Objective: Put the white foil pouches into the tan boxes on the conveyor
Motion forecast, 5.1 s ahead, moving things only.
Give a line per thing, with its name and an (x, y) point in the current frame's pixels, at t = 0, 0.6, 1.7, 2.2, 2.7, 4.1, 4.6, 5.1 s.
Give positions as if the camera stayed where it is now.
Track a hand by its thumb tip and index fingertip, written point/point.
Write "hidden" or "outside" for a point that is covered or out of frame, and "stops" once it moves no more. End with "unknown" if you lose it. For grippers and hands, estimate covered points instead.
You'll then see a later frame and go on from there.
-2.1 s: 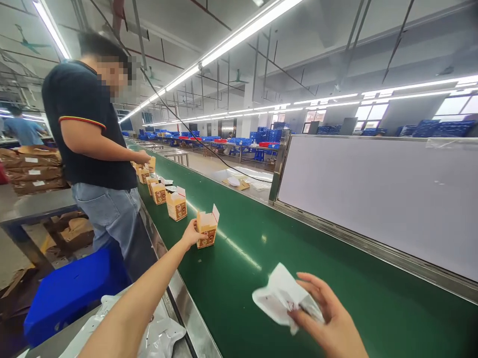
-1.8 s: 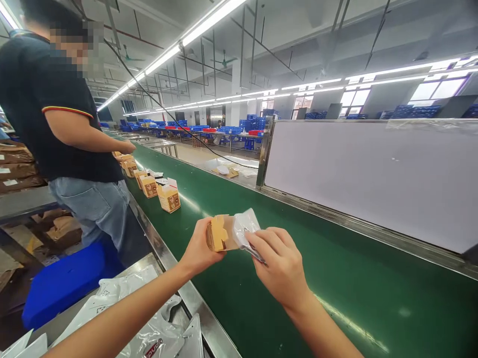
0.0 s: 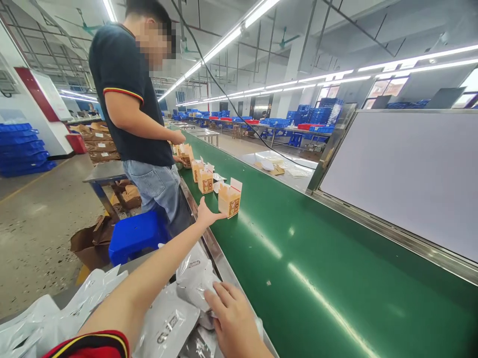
tan box: (229, 200) (260, 213) hidden hidden hidden hidden hidden hidden
white foil pouch: (199, 283) (313, 229) hidden hidden hidden hidden hidden hidden
tan box: (205, 181) (205, 181) (205, 181) (220, 197) hidden hidden hidden hidden
tan box: (198, 171) (198, 171) (198, 171) (198, 171) (198, 171) (198, 171) (233, 203) (285, 236)
white foil pouch: hidden (244, 198) (244, 198) (244, 198) (244, 198) (244, 198) (269, 232) (359, 230)
left hand: (227, 216)/(205, 198) (255, 227)/(250, 207) (225, 229)/(221, 226) (225, 207)/(205, 191) unknown
right hand: (221, 313)/(205, 293) (347, 257)/(325, 250) unknown

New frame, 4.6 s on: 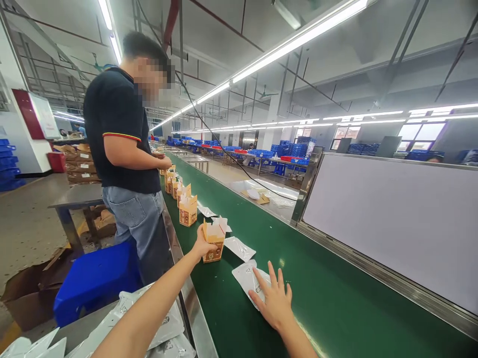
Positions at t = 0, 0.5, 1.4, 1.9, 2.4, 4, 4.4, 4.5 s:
tan box: (213, 242) (250, 293) hidden hidden hidden hidden hidden hidden
white foil pouch: (250, 278) (325, 297) hidden hidden hidden hidden hidden hidden
tan box: (188, 210) (188, 210) (188, 210) (199, 223) (232, 262) hidden hidden hidden
white foil pouch: (239, 248) (239, 248) (239, 248) (239, 248) (286, 284) hidden hidden hidden
tan box: hidden hidden (194, 214) (194, 214) (194, 214) (194, 214) (215, 229) (223, 230)
white foil pouch: hidden (239, 250) (239, 250) (239, 250) (239, 250) (239, 250) (239, 250) (288, 302)
left hand: (219, 247)/(206, 226) (225, 307)/(235, 269) (235, 286)/(225, 266) (210, 234)/(188, 226) (222, 278)/(220, 254) (206, 252)/(201, 246) (222, 240)/(206, 230) (224, 246)/(213, 232)
right hand: (256, 291)/(256, 272) (319, 315)/(322, 302) unknown

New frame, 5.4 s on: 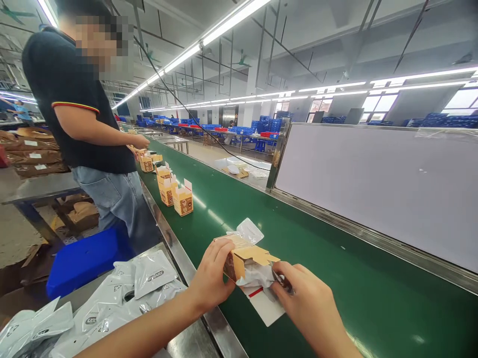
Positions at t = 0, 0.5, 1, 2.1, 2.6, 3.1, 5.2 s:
tan box: (246, 265) (262, 280) (257, 284) (271, 304) (367, 349) outside hidden
white foil pouch: (258, 275) (271, 288) (279, 295) hidden hidden hidden hidden
tan box: (183, 200) (183, 200) (183, 200) (183, 200) (183, 200) (222, 232) hidden
left hand: (226, 276)/(237, 249) (234, 287)/(249, 261) (234, 287)/(247, 261) (272, 317)/(265, 279) (265, 316)/(259, 287) (222, 246)/(206, 228) (161, 249)/(159, 247)
right hand: (283, 280)/(276, 278) (287, 285)/(271, 278) (274, 306)/(263, 280) (294, 332)/(289, 323) outside unknown

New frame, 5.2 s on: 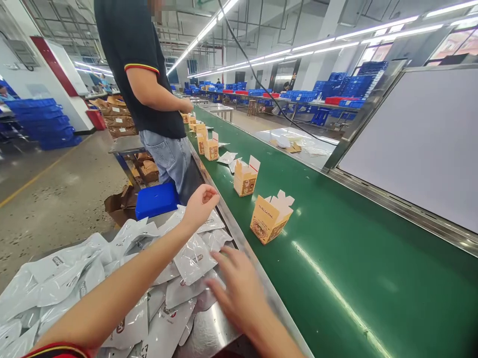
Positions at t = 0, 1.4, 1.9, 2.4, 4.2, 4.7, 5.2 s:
tan box: (269, 218) (319, 270) hidden hidden hidden hidden hidden
tan box: (245, 177) (245, 177) (245, 177) (284, 207) hidden hidden hidden
tan box: (211, 148) (211, 148) (211, 148) (211, 148) (211, 148) (245, 180) (267, 186)
white foil pouch: (227, 157) (227, 157) (227, 157) (227, 157) (227, 157) (227, 157) (283, 187)
left hand: (219, 198)/(216, 196) (315, 304)/(315, 260) (281, 248)/(274, 240) (285, 228)/(272, 204) (282, 233)/(273, 226) (245, 190)/(230, 179) (248, 210)/(246, 189)
right hand: (208, 282)/(211, 256) (332, 306)/(309, 278) unknown

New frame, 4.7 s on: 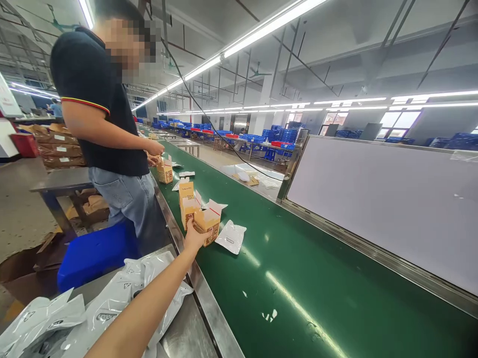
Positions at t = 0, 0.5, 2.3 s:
tan box: (207, 225) (223, 239) hidden
white foil pouch: (231, 237) (243, 229) hidden
tan box: (190, 211) (190, 211) (218, 248)
left hand: (210, 231)/(195, 220) (213, 256)/(210, 232) (210, 266)/(196, 229)

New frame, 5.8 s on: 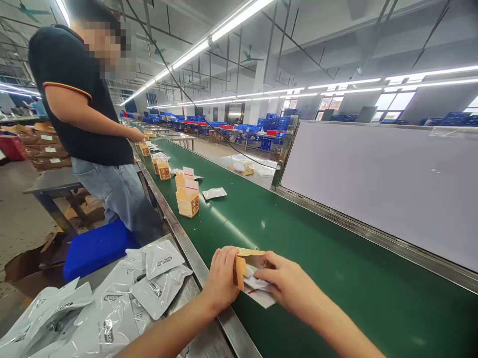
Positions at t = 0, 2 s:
tan box: (187, 201) (222, 222)
white foil pouch: (214, 193) (254, 207)
left hand: (243, 274)/(241, 253) (224, 243)/(216, 223)
right hand: (269, 276)/(254, 280) (256, 201)/(260, 200)

